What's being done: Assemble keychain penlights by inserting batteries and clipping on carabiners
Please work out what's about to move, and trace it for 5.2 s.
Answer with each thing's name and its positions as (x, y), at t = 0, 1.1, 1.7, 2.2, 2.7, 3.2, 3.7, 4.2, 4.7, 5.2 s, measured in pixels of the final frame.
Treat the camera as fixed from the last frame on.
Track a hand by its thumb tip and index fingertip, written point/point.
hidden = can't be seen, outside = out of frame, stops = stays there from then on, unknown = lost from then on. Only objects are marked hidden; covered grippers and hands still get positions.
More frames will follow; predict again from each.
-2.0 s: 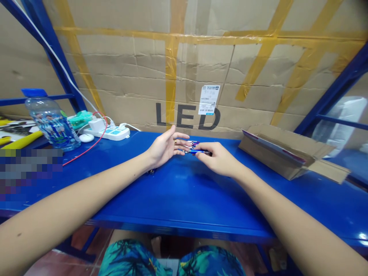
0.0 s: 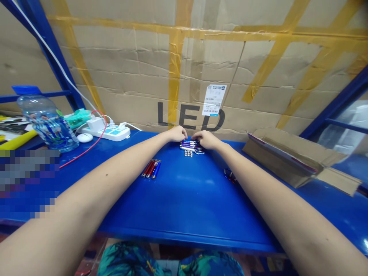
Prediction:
blue penlight barrel: (156, 169) (163, 171) (185, 168) (205, 166) (201, 153) (203, 158) (203, 159) (205, 163) (204, 165) (203, 165)
silver button battery: hidden hidden hidden hidden hidden hidden (191, 162) (200, 163) (210, 164) (208, 164)
left hand: (184, 139)/(188, 140) (158, 157)/(162, 158) (169, 159)/(171, 161) (185, 155)/(186, 156) (193, 159)/(193, 158) (189, 158)/(193, 163) (187, 161)/(186, 162) (213, 164)/(211, 166) (198, 157)/(199, 160) (189, 161)/(188, 165)
right hand: (200, 141)/(190, 140) (167, 173)/(160, 171) (191, 179)/(191, 181) (209, 166)/(206, 155) (203, 153)/(201, 151) (206, 161)/(205, 160) (208, 165)/(205, 164) (209, 168)/(206, 168) (208, 167)/(202, 168) (208, 167)/(201, 167)

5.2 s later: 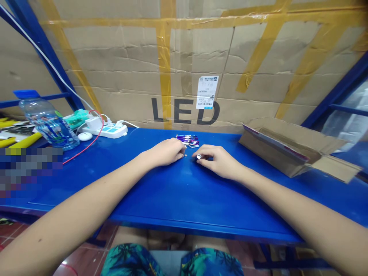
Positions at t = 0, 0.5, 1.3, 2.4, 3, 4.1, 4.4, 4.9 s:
blue penlight barrel: (197, 158) (200, 156) (198, 156) (168, 128) (188, 142) (192, 148) (188, 147) (191, 147)
small metal end cap: hidden hidden hidden hidden (196, 141) (196, 147) stops
silver button battery: (183, 155) (200, 154) (200, 154) hidden hidden hidden hidden hidden
left hand: (180, 154)/(180, 158) (200, 156)/(202, 158) (194, 147)/(194, 149) (169, 121)/(174, 119) (194, 143)/(194, 144) (192, 145)/(192, 150) (196, 149)/(194, 151) (194, 147)/(193, 149)
right hand: (198, 159)/(191, 159) (199, 157)/(197, 161) (199, 159)/(196, 160) (164, 160)/(165, 163) (197, 137)/(198, 139) (196, 148)/(201, 156) stops

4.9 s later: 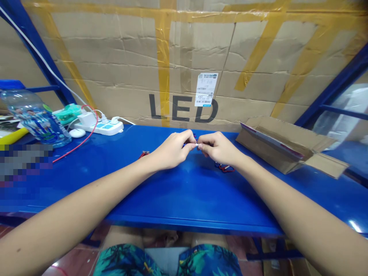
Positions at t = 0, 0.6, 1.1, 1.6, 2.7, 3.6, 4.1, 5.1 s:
blue penlight barrel: (191, 144) (193, 142) (192, 148) (190, 146) (192, 150) (194, 153) (193, 150) (195, 147)
left hand: (194, 144)/(193, 147) (194, 139)/(193, 148) (197, 150)/(192, 151) (197, 147)/(194, 147) (192, 148)/(191, 158) (195, 155)/(194, 156) (194, 149)/(192, 154) (195, 145)/(194, 150)

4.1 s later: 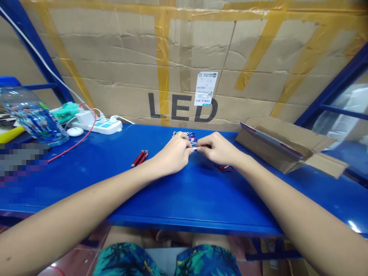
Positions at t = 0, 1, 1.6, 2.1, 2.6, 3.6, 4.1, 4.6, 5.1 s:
right hand: (201, 149)/(209, 152) (200, 147)/(206, 153) (199, 149)/(207, 154) (201, 146)/(210, 151) (201, 150)/(209, 153) (199, 147)/(203, 152) (201, 148)/(210, 151) (198, 150)/(206, 154) (199, 151)/(201, 154)

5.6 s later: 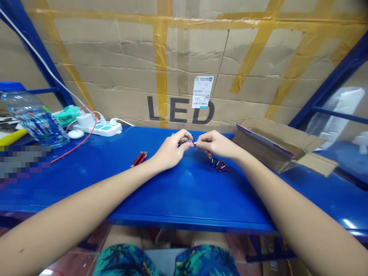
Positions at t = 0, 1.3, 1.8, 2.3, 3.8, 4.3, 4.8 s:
blue penlight barrel: (186, 143) (179, 144) (179, 146) (180, 145) (173, 136) (170, 133) hidden
small metal end cap: (195, 143) (196, 155) (196, 155) (196, 155) hidden hidden hidden
open cardboard box: (274, 146) (273, 146) (255, 137) (243, 137) (237, 132) (237, 132) (240, 137)
left hand: (191, 144)/(193, 142) (187, 149)/(187, 143) (185, 151)/(187, 146) (182, 150)/(188, 145) (173, 143)/(181, 134) (174, 137)/(181, 134) (209, 133)/(204, 135)
right hand: (195, 145)/(200, 150) (240, 137)/(248, 139) (236, 143)/(235, 141) (226, 145)/(225, 147) (200, 135)/(197, 138) (239, 110)/(238, 125) (224, 144)/(231, 151)

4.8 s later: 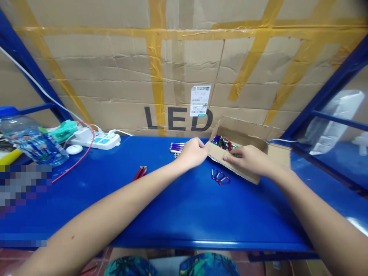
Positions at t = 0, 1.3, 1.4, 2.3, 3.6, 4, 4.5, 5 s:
blue penlight barrel: hidden hidden hidden hidden (182, 155) (183, 163) (189, 167) (192, 171)
small metal end cap: hidden hidden hidden hidden (191, 151) (190, 162) (193, 167) (196, 172)
open cardboard box: (239, 150) (241, 150) (240, 149) (240, 150) (258, 157) stops
left hand: (208, 147)/(204, 149) (210, 142)/(210, 144) (209, 143)/(210, 144) (210, 141)/(211, 144) (190, 160)/(185, 156) (193, 167)/(188, 172) (188, 164)/(187, 174) (192, 173)/(191, 175)
right hand: (224, 156)/(231, 163) (220, 144)/(218, 140) (223, 143)/(220, 139) (222, 145)/(221, 146) (189, 151)/(193, 151) (191, 162)/(192, 163) (193, 166)/(196, 174) (195, 174)/(199, 177)

